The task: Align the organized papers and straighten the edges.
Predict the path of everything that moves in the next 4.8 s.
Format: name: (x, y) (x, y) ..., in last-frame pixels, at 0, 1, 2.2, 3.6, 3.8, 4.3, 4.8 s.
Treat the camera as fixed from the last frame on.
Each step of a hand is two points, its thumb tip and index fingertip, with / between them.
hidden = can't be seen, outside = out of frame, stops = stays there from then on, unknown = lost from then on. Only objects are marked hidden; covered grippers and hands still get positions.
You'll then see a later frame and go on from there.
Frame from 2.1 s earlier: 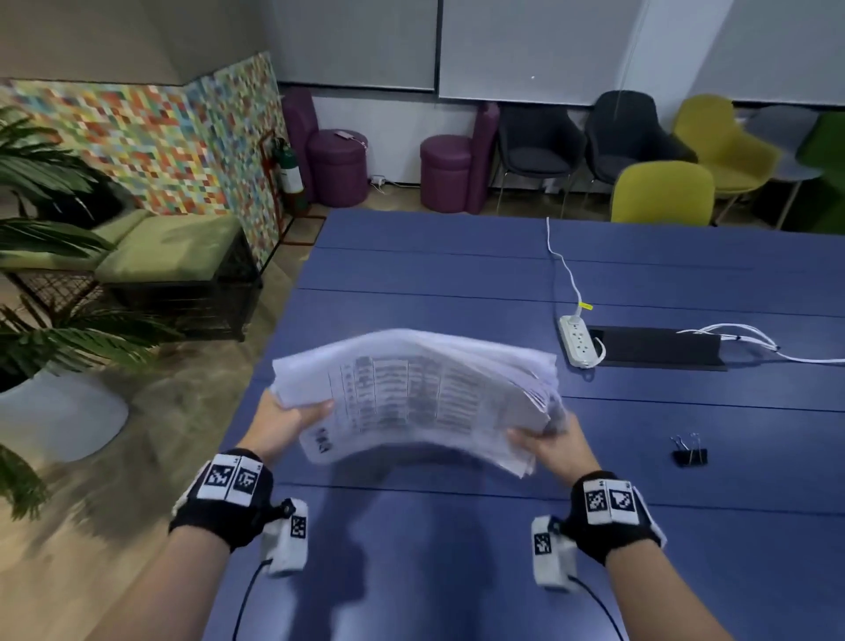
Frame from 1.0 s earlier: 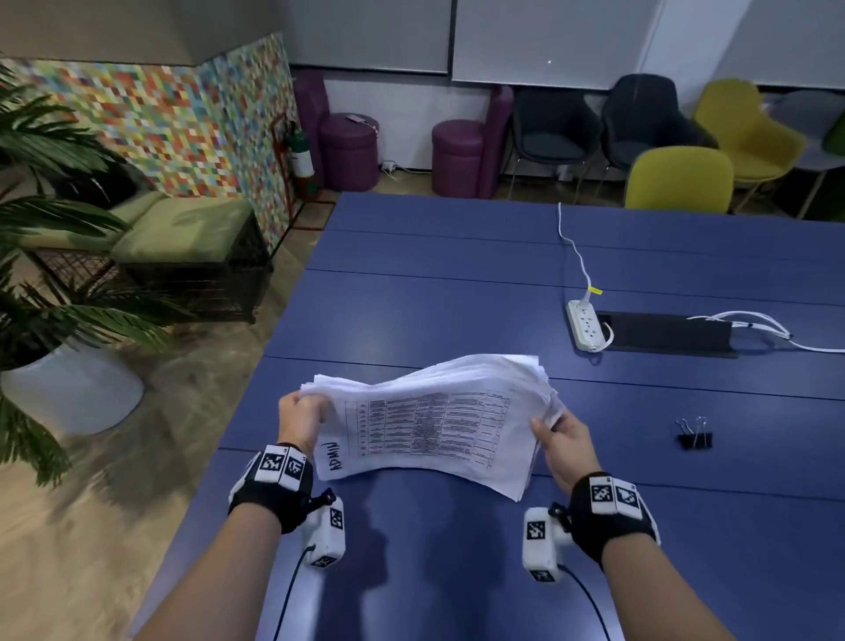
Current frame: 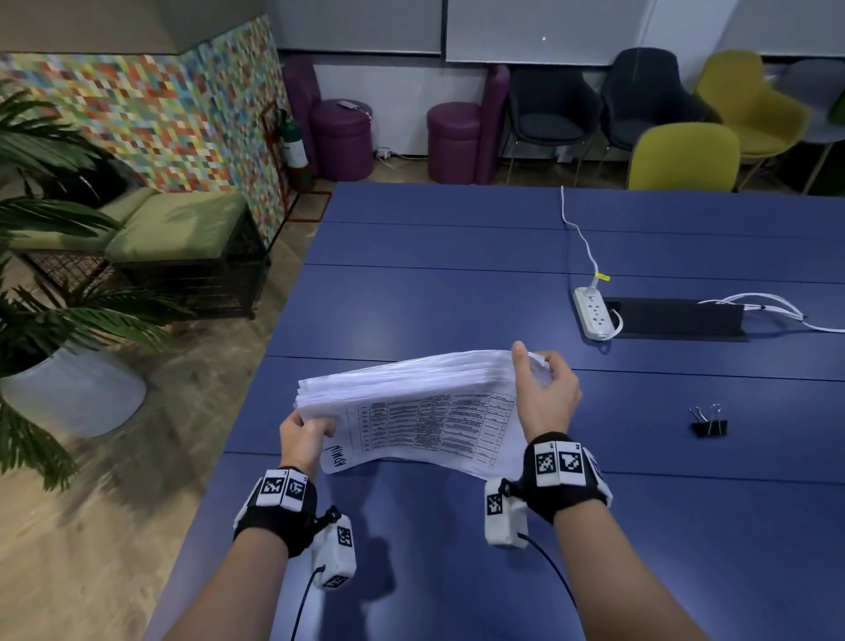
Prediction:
stack of printed papers labeled ADMIN: (422, 412) (416, 348) (427, 426) (437, 425) (435, 426) (446, 427) (449, 404)
left hand: (336, 429)/(324, 424) (323, 353)/(320, 339) (348, 415)/(342, 408) (377, 431)/(362, 408) (376, 431)/(359, 410) (371, 430)/(364, 416) (370, 430)/(359, 410)
right hand: (522, 344)/(525, 369) (509, 362)/(509, 358) (546, 415)/(529, 410) (533, 389)/(533, 373) (549, 388)/(543, 386) (573, 387)/(565, 374) (533, 425)/(542, 415)

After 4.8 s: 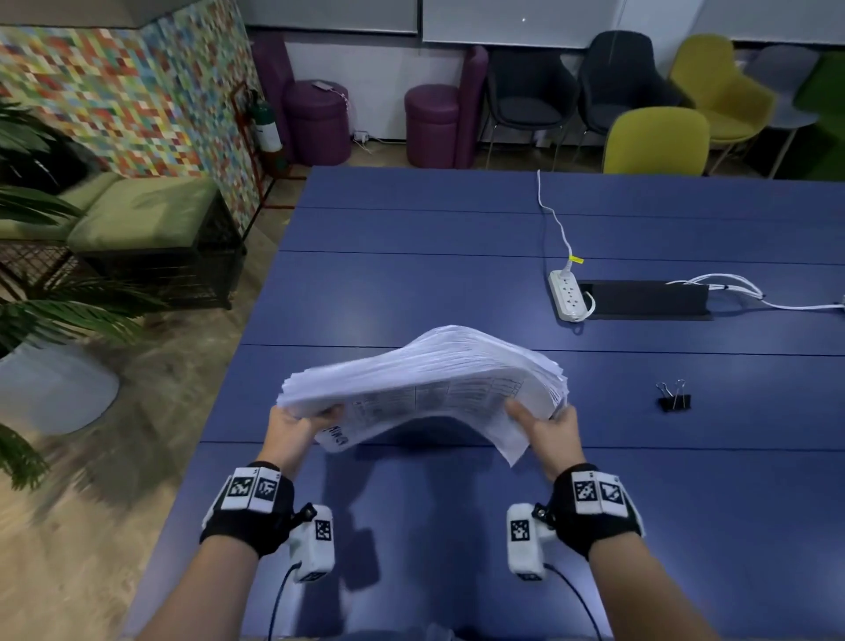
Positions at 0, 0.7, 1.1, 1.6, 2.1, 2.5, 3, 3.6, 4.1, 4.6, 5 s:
stack of printed papers labeled ADMIN: (425, 386) (424, 414) (439, 407) (460, 438) (463, 354) (437, 371) (446, 357) (461, 340) (454, 354) (445, 360) (448, 349)
left hand: (347, 414)/(336, 394) (326, 425)/(325, 410) (351, 403)/(362, 390) (437, 356)/(436, 359) (393, 303)/(386, 285) (390, 363)/(389, 347) (369, 332)/(374, 320) (400, 284)/(388, 269) (409, 280)/(350, 248) (374, 338)/(373, 300) (380, 333)/(385, 295)
right hand: (506, 404)/(515, 394) (502, 422)/(503, 398) (511, 406)/(514, 393) (470, 353)/(459, 355) (547, 297)/(526, 289) (477, 360)/(486, 333) (498, 348)/(502, 334) (488, 331)/(492, 318) (495, 320)/(497, 313) (489, 352)/(492, 309) (476, 349)/(488, 324)

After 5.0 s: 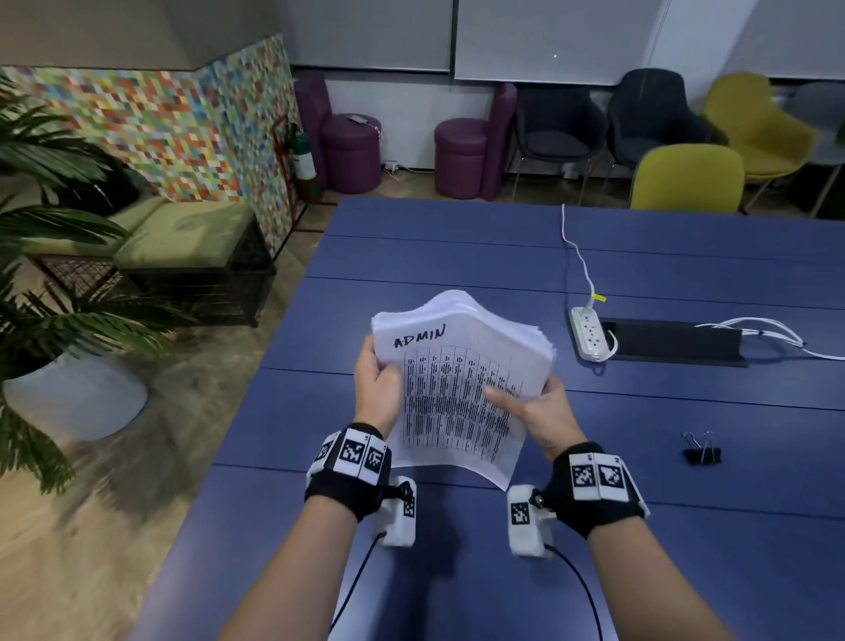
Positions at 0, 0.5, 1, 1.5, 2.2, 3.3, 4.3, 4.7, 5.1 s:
stack of printed papers labeled ADMIN: (458, 390) (455, 396) (452, 412) (463, 418) (468, 414) (467, 371) (456, 400) (442, 384) (442, 382)
left hand: (391, 371)/(398, 332) (379, 378)/(400, 340) (364, 381)/(389, 362) (387, 368)/(396, 344) (395, 401)/(391, 413) (395, 371)/(400, 347) (415, 337)/(417, 321) (335, 354)/(334, 341) (374, 417)/(360, 393)
right hand: (487, 391)/(501, 366) (499, 381)/(507, 360) (495, 393)/(493, 374) (507, 377)/(512, 364) (514, 348)/(523, 338) (510, 374)/(510, 368) (486, 362)/(509, 370) (530, 423)/(525, 413) (523, 422)/(535, 404)

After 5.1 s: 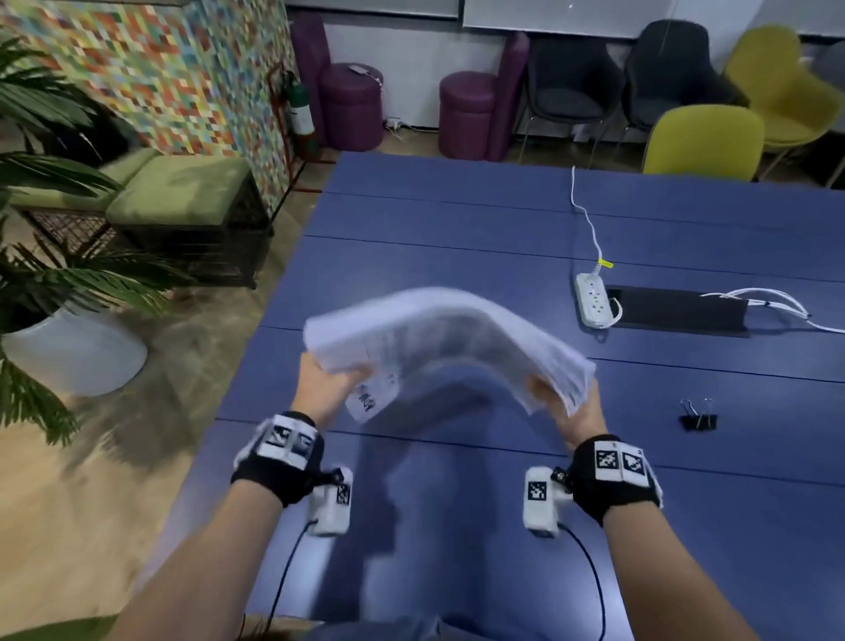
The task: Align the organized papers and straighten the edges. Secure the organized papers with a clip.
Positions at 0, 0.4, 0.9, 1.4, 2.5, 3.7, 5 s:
stack of printed papers labeled ADMIN: (446, 341) (452, 373) (462, 391) (459, 389) (528, 348) (503, 498) (491, 507)
black binder clip: (698, 420) (698, 420) (698, 420) (698, 420) (698, 420) (698, 420) (571, 442)
left hand: (377, 375)/(363, 350) (364, 401)/(364, 391) (360, 378)/(367, 373) (356, 381)/(367, 373) (438, 289)/(449, 280) (446, 402)/(449, 392) (438, 410)/(449, 404)
right hand: (525, 383)/(539, 365) (526, 402)/(529, 385) (543, 371)/(545, 355) (559, 367)/(557, 347) (584, 350)/(587, 339) (644, 412)/(642, 398) (571, 433)/(581, 433)

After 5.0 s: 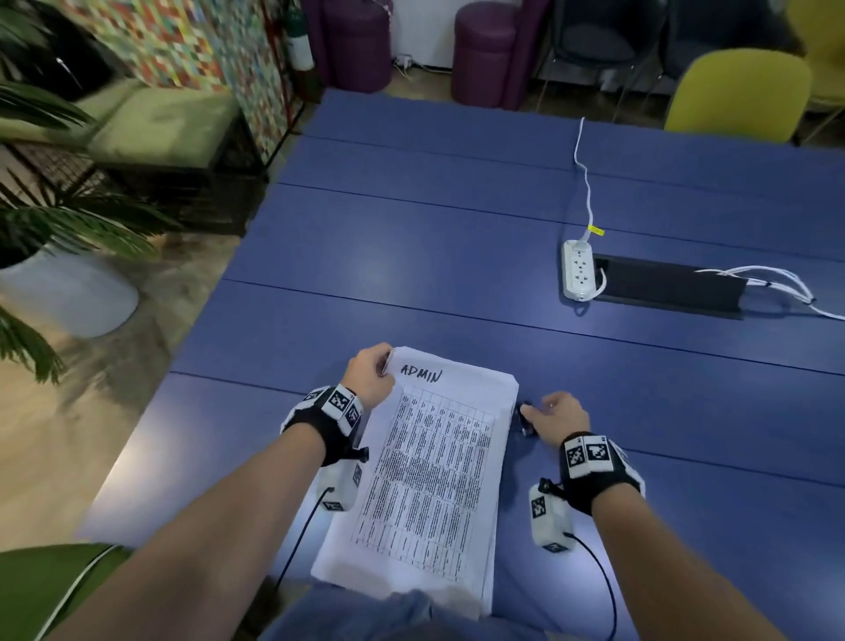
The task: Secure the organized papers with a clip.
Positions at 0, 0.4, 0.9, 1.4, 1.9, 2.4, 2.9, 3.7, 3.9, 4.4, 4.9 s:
stack of printed papers labeled ADMIN: (429, 478) (408, 475) (398, 473) (402, 471) (404, 471) (402, 474) (399, 473) (384, 472) (396, 442) (420, 318) (405, 341)
black binder clip: (526, 419) (432, 355) (418, 351) (403, 355) (403, 354) (405, 356) (395, 359) (421, 367) (435, 337) (379, 178) (378, 255)
left hand: (387, 378)/(397, 373) (379, 371)/(379, 360) (372, 369)/(383, 354) (383, 368)/(388, 340) (382, 373)/(389, 336) (379, 372)/(391, 343) (392, 349)/(379, 363) (417, 367)/(405, 358) (410, 369)/(388, 360) (367, 318)/(364, 315) (341, 402)/(348, 390)
right hand: (525, 410)/(537, 410) (457, 353)/(444, 339) (452, 335)/(426, 333) (434, 335)/(413, 332) (423, 345)/(413, 332) (419, 346)/(410, 327) (399, 346)/(408, 347) (407, 383)/(422, 377) (408, 362)/(438, 352) (451, 383)/(472, 365) (435, 396)/(455, 381)

